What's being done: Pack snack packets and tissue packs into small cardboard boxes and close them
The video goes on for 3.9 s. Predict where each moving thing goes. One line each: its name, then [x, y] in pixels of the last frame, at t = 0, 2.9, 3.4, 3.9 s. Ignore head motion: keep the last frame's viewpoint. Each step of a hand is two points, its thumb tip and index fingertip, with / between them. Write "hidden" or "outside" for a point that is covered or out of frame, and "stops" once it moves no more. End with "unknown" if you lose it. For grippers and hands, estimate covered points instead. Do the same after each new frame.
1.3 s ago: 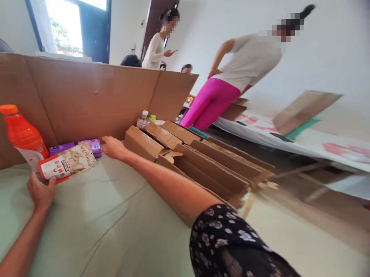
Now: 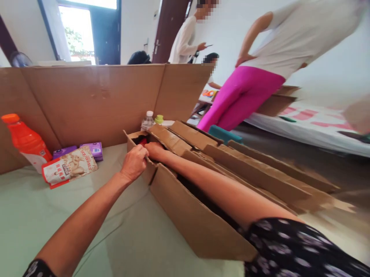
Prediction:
red-edged snack packet: [143, 142] [86, 168] stops
purple tissue pack: hidden [64, 201] [41, 197] [41, 197]
small cardboard box: [140, 156] [148, 155] [148, 155] [156, 143]
left hand: [150, 158]/[147, 153] [71, 240]/[75, 226] [60, 211]/[60, 201] [168, 143]/[181, 131]
right hand: [136, 155]/[136, 151] [68, 204]/[68, 190] [155, 130]/[149, 136] [180, 142]/[179, 140]

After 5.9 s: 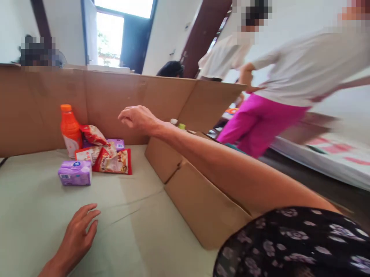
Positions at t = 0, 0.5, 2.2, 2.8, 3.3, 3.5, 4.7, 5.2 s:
clear snack bag with red label: hidden hidden [161, 149] [83, 143] stops
right hand: [124, 121]/[118, 123] [291, 158]/[281, 161] [179, 141]/[179, 146] [122, 142]/[117, 144] [240, 136]/[240, 136] [225, 140]/[226, 137] unknown

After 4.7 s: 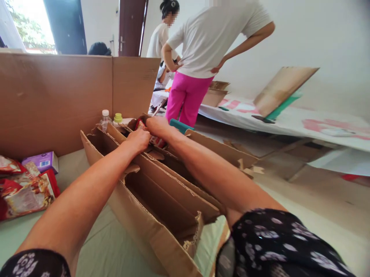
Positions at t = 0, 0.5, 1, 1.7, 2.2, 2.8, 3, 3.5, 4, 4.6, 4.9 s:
red-edged snack packet: hidden [134, 111] [2, 243] [8, 233] stops
small cardboard box: [159, 215] [159, 215] [159, 215] [159, 215] [159, 215] [99, 264] outside outside outside outside outside
left hand: [151, 147]/[149, 140] [107, 178]/[118, 173] outside outside outside outside unknown

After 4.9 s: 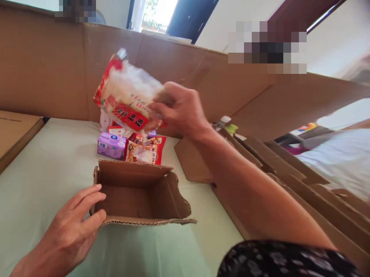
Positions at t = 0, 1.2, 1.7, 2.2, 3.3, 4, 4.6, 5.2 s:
clear snack bag with red label: [131, 96] [127, 200] [123, 201] [136, 196] hidden hidden hidden hidden
small cardboard box: [139, 195] [140, 196] [142, 194] [146, 194] [125, 222] [7, 128] hidden hidden
small cardboard box: [194, 160] [194, 160] [194, 160] [194, 160] [194, 160] [194, 160] [194, 160] [233, 153]
left hand: [90, 215]/[105, 219] [92, 220]/[108, 222] [94, 217]/[109, 218] [104, 215]/[109, 200] [93, 255]/[105, 223] outside unknown
right hand: [150, 106]/[152, 107] [144, 191]/[142, 194] [128, 197]/[110, 192] [187, 227]/[168, 193] [164, 223]/[150, 196] [53, 178]/[47, 171] [90, 188]/[86, 182] [223, 152]/[226, 154]

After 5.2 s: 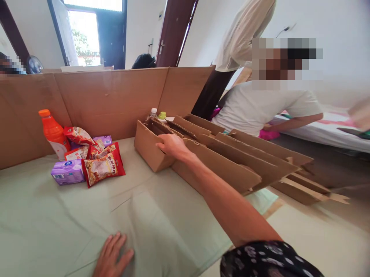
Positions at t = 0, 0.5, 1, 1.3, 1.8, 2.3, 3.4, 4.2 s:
red-edged snack packet: [103, 165] [103, 165] [103, 165] [103, 170] [125, 149] [96, 208] [96, 214] [96, 214]
small cardboard box: [155, 145] [156, 204] [107, 215] [103, 216] [107, 211] [104, 216] [100, 211] [102, 205]
left hand: [131, 276]/[132, 248] [126, 244]/[107, 190] [82, 245]/[62, 202] [74, 251]/[53, 209] [75, 248]/[57, 205] [77, 252]/[59, 204] [69, 252]/[45, 215] [65, 238]/[58, 219]
right hand: [156, 144]/[159, 144] [187, 221]/[185, 228] [137, 222]/[131, 222] [110, 159]/[106, 156] [130, 152]/[132, 155] [115, 199]/[120, 212] [145, 211]/[134, 185] [129, 184]/[118, 172]

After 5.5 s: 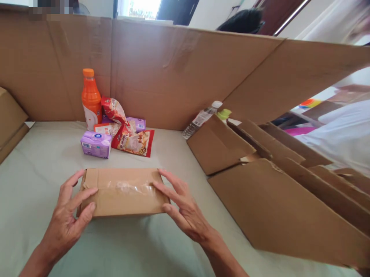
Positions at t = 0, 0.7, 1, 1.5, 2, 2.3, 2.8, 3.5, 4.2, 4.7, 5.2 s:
purple tissue pack: [96, 145] [96, 145] [96, 145] [96, 145] [96, 145] [96, 145] [96, 145] [96, 145] [94, 146] [147, 171] [125, 187]
small cardboard box: [124, 192] [34, 203] outside hidden hidden hidden outside outside outside hidden hidden
small cardboard box: [280, 208] [280, 208] [280, 208] [280, 208] [288, 206] [281, 230] [128, 204] [132, 193] [128, 189] [135, 195] [132, 190]
left hand: [87, 204]/[95, 192] [4, 243]/[2, 221] outside unknown
right hand: [160, 208]/[151, 182] [83, 186]/[75, 172] outside [49, 202]/[45, 195] [286, 191]/[298, 178] [266, 216]/[254, 211] [132, 251]/[137, 230] [176, 187]/[166, 187] [98, 149]/[95, 141] [165, 182]/[152, 152] [138, 197]/[128, 182]

